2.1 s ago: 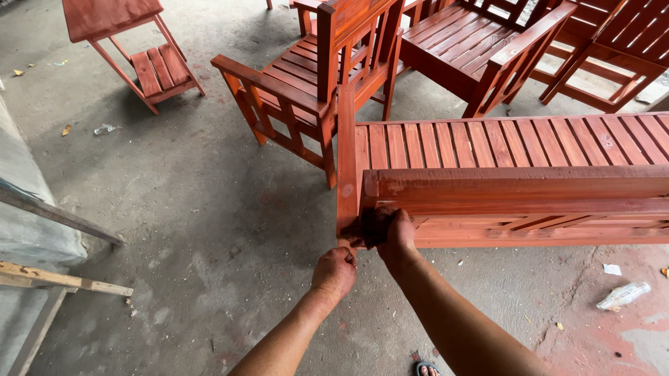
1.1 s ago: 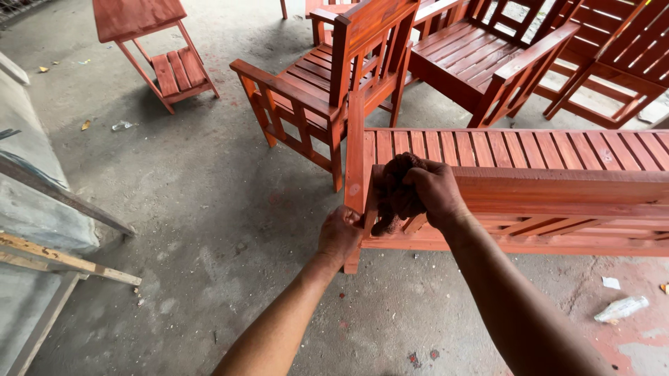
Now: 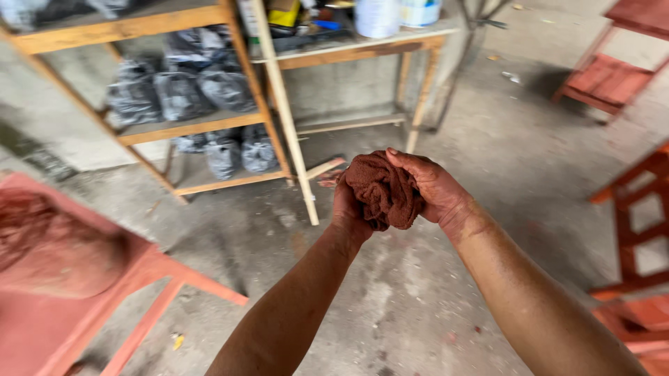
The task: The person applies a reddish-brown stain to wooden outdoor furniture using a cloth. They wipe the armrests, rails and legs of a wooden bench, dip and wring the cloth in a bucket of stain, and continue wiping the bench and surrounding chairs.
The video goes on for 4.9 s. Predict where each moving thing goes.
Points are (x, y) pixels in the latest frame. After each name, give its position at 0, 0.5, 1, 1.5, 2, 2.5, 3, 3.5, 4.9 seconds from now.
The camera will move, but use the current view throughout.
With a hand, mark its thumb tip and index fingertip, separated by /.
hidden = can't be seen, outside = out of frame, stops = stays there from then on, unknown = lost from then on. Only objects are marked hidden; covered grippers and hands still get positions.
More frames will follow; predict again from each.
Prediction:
stain-soaked reddish-brown cloth: (382, 190) (88, 183) outside (84, 253) outside (27, 224) outside (12, 204) (19, 212)
left hand: (350, 169)/(377, 168) (22, 149)/(42, 141) outside (76, 250)/(76, 247) outside (22, 219)/(4, 182) (24, 207)/(34, 196) outside (12, 188)/(15, 198)
right hand: (392, 149)/(370, 161) (64, 170)/(66, 151) (6, 193)/outside (16, 170)/(4, 166) outside (19, 196)/(10, 195) outside (17, 170)/outside (23, 250)/(8, 238)

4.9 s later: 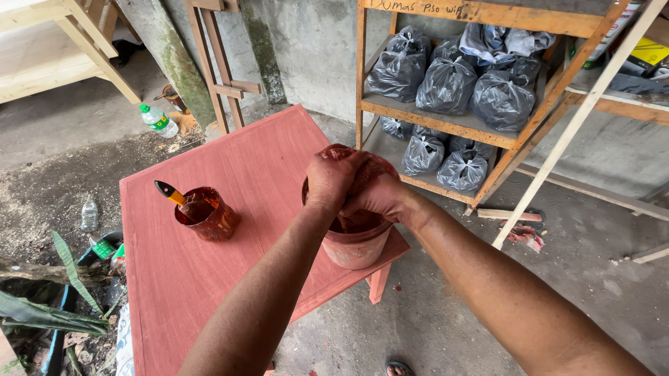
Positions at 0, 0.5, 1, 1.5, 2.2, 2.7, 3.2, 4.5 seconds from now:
stain-soaked reddish-brown cloth: (353, 178) (352, 182) (359, 156) (373, 166) (352, 190) (354, 193) (355, 191) outside
left hand: (362, 154)/(350, 160) (346, 156)/(348, 162) (352, 118)/(347, 123) (385, 145)/(367, 143) (341, 168)/(349, 161) (340, 168)/(353, 161) (341, 167)/(352, 161) outside
right hand: (343, 216)/(334, 196) (343, 220)/(337, 194) (379, 165)/(362, 156) (394, 133)/(362, 143) (349, 163)/(350, 162) (355, 165)/(356, 168) (355, 165)/(352, 162) outside

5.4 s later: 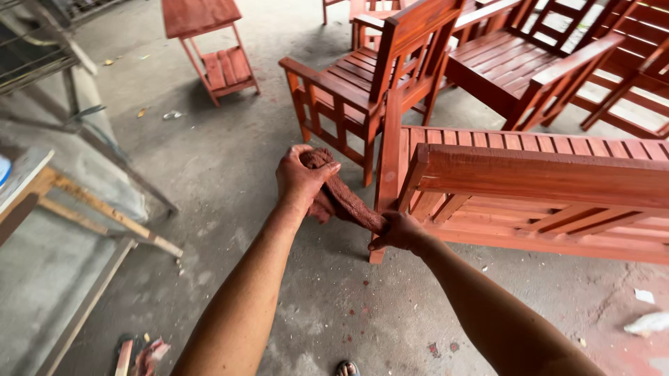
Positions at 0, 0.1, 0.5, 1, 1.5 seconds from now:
stain-soaked reddish-brown cloth: (337, 194) (342, 195) (383, 194) (398, 201) (391, 207)
left hand: (337, 165)/(312, 150) (342, 167)/(325, 160) (383, 161)/(372, 154) (394, 190)/(382, 183) (394, 193)/(382, 184)
right hand: (370, 247)/(375, 225) (377, 239)/(385, 225) (425, 227)/(420, 234) (439, 191)/(440, 189) (414, 193)/(412, 188)

